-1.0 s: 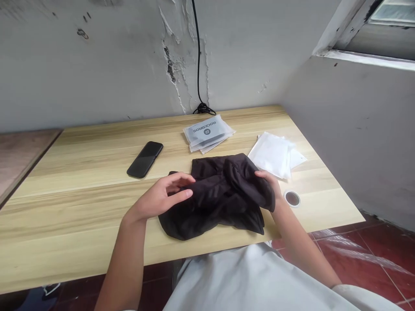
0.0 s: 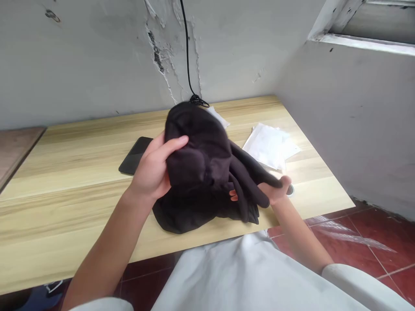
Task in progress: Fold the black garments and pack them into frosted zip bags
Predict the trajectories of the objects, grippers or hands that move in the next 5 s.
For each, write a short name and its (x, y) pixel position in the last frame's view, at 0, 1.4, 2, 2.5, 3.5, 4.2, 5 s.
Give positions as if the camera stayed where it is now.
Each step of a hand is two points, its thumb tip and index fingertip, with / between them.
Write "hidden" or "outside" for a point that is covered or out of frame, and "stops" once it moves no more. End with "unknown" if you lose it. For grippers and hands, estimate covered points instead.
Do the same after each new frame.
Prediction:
black balaclava garment: (211, 162) (201, 178) (210, 181) (201, 189) (205, 186) (183, 199) (183, 199)
frosted Rockbros zip bag: (218, 117) (218, 117) (218, 117) (218, 117) (218, 117) (218, 117) (225, 167)
left hand: (189, 139)/(193, 134) (188, 163)/(186, 164) (191, 200)/(184, 206) (168, 183)/(164, 179) (200, 214)/(194, 182) (191, 143)/(193, 140) (216, 161)/(215, 146)
right hand: (260, 174)/(243, 185) (241, 159)/(245, 167) (243, 207)/(239, 203) (234, 202)/(229, 200) (211, 205)/(211, 176) (210, 203)/(211, 176) (231, 165)/(230, 160)

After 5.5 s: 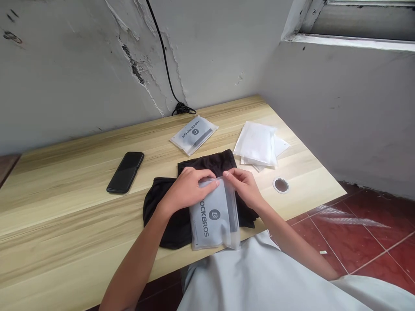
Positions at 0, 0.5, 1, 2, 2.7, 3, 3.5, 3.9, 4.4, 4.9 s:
black balaclava garment: hidden hidden hidden (230, 162) (201, 159) (190, 160) (188, 164) (189, 165) stops
frosted Rockbros zip bag: (214, 214) (207, 199) (201, 185) (208, 189) (217, 210) (220, 205) (259, 149) (279, 147) (298, 145) (261, 139)
left hand: (217, 182)/(216, 182) (210, 163)/(210, 168) (192, 150)/(194, 153) (203, 162)/(201, 154) (205, 157)/(200, 147) (185, 148)/(180, 143) (184, 152)/(182, 145) (189, 157)/(184, 149) (194, 158)/(192, 151) (190, 158)/(188, 152)
right hand: (224, 173)/(226, 183) (218, 179)/(226, 191) (226, 197)/(225, 198) (231, 172)/(235, 176) (220, 194)/(219, 166) (227, 187)/(222, 174) (267, 135)/(265, 129) (249, 125)/(245, 127) (274, 130)/(275, 135) (239, 129)/(243, 128)

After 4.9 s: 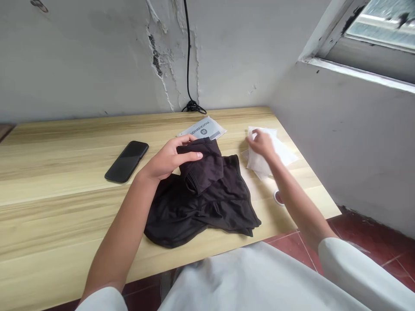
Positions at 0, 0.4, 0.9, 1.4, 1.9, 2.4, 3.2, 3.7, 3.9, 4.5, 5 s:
black balaclava garment: (202, 164) (207, 165) (211, 182) (222, 193) (228, 188) (216, 190) (206, 194) (209, 190) (209, 191) (205, 194) (205, 200)
frosted Rockbros zip bag: (270, 149) (261, 152) stops
left hand: (205, 155)/(202, 149) (205, 149)/(201, 143) (213, 182)/(204, 168) (193, 191)/(194, 171) (219, 182)/(232, 176) (181, 181)/(182, 172) (147, 208)/(144, 204) (185, 166)/(185, 158) (193, 182)/(196, 183) (162, 227)/(168, 229) (163, 205)/(169, 194)
right hand: (249, 136)/(252, 135) (241, 138)/(240, 137) (216, 197)/(219, 164) (240, 180)/(233, 169) (235, 202)/(228, 169) (265, 183)/(248, 181) (247, 185)/(251, 167) (239, 158)/(235, 148) (238, 173)/(233, 163) (259, 213)/(242, 211) (233, 188)/(227, 181)

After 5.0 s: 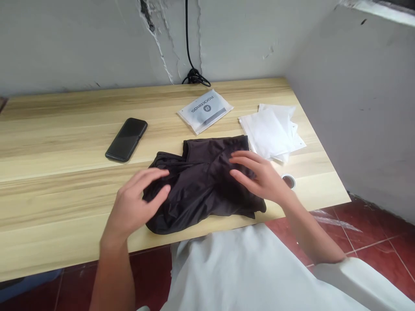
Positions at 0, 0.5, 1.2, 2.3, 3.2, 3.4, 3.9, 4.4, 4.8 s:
black balaclava garment: (204, 183) (201, 183) (213, 194) stops
black balaclava garment: hidden hidden hidden hidden hidden hidden (208, 147) (215, 154) (224, 152)
frosted Rockbros zip bag: (206, 111) (206, 111) (206, 111) (220, 178) (197, 153) (196, 152) (201, 154) (210, 158) (215, 159)
left hand: (161, 187)/(167, 176) (178, 158)/(184, 151) (199, 127)/(201, 128) (223, 138)/(219, 145) (186, 114)/(185, 116) (183, 114)/(184, 117) (196, 113)/(194, 119) (215, 128)/(217, 131) (223, 136)/(223, 133)
right hand: (235, 173)/(229, 164) (202, 165)/(205, 146) (224, 146)/(220, 140) (230, 144)/(232, 154) (225, 163)/(232, 170) (225, 167)/(231, 172) (224, 157)/(222, 155) (220, 165)/(219, 143) (221, 167)/(219, 161)

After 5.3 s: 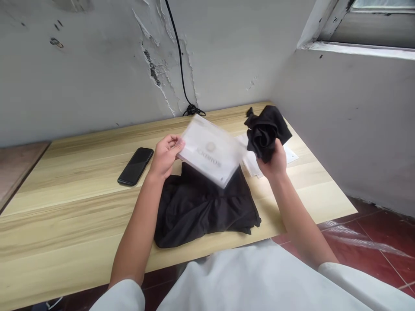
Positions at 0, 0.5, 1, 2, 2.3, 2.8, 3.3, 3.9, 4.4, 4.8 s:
black balaclava garment: (266, 132) (266, 134) (264, 137) (227, 160) (217, 171) (214, 170) (210, 187) (211, 191) stops
frosted Rockbros zip bag: (211, 151) (234, 151) (240, 149) (241, 137) stops
left hand: (186, 142)/(180, 142) (254, 164)/(255, 168) (278, 177)/(269, 184) (211, 185)/(209, 174) (212, 181)/(198, 163) (203, 175)/(201, 172) (175, 195)/(183, 200) (196, 210)/(194, 203) (184, 190)/(188, 181) (192, 166)/(190, 168)
right hand: (267, 137)/(268, 142) (271, 136)/(271, 146) (270, 142)/(274, 144) (234, 158)/(234, 157) (221, 167)/(222, 167) (234, 152)/(221, 165) (233, 158)/(228, 160) (230, 173)/(232, 167) (238, 179)/(231, 155) (239, 156)/(234, 148)

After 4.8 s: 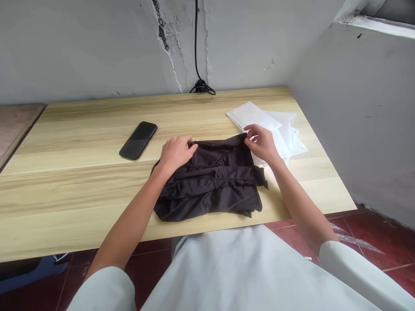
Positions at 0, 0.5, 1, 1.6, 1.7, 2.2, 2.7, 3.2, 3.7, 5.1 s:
left hand: (197, 147)/(194, 148) (190, 177)/(186, 181) (188, 201)/(192, 203) (208, 200)/(201, 169) (212, 207)/(206, 171) (210, 196)/(205, 171) (212, 181)/(206, 155) (210, 201)/(208, 174) (212, 168)/(209, 150) (208, 162)/(205, 146)
right hand: (247, 141)/(242, 132) (244, 175)/(239, 171) (253, 187)/(245, 187) (216, 187)/(214, 161) (213, 175)/(213, 152) (214, 167)/(217, 148) (215, 167)/(217, 146) (214, 195)/(213, 170) (214, 157)/(217, 139) (216, 152)/(219, 137)

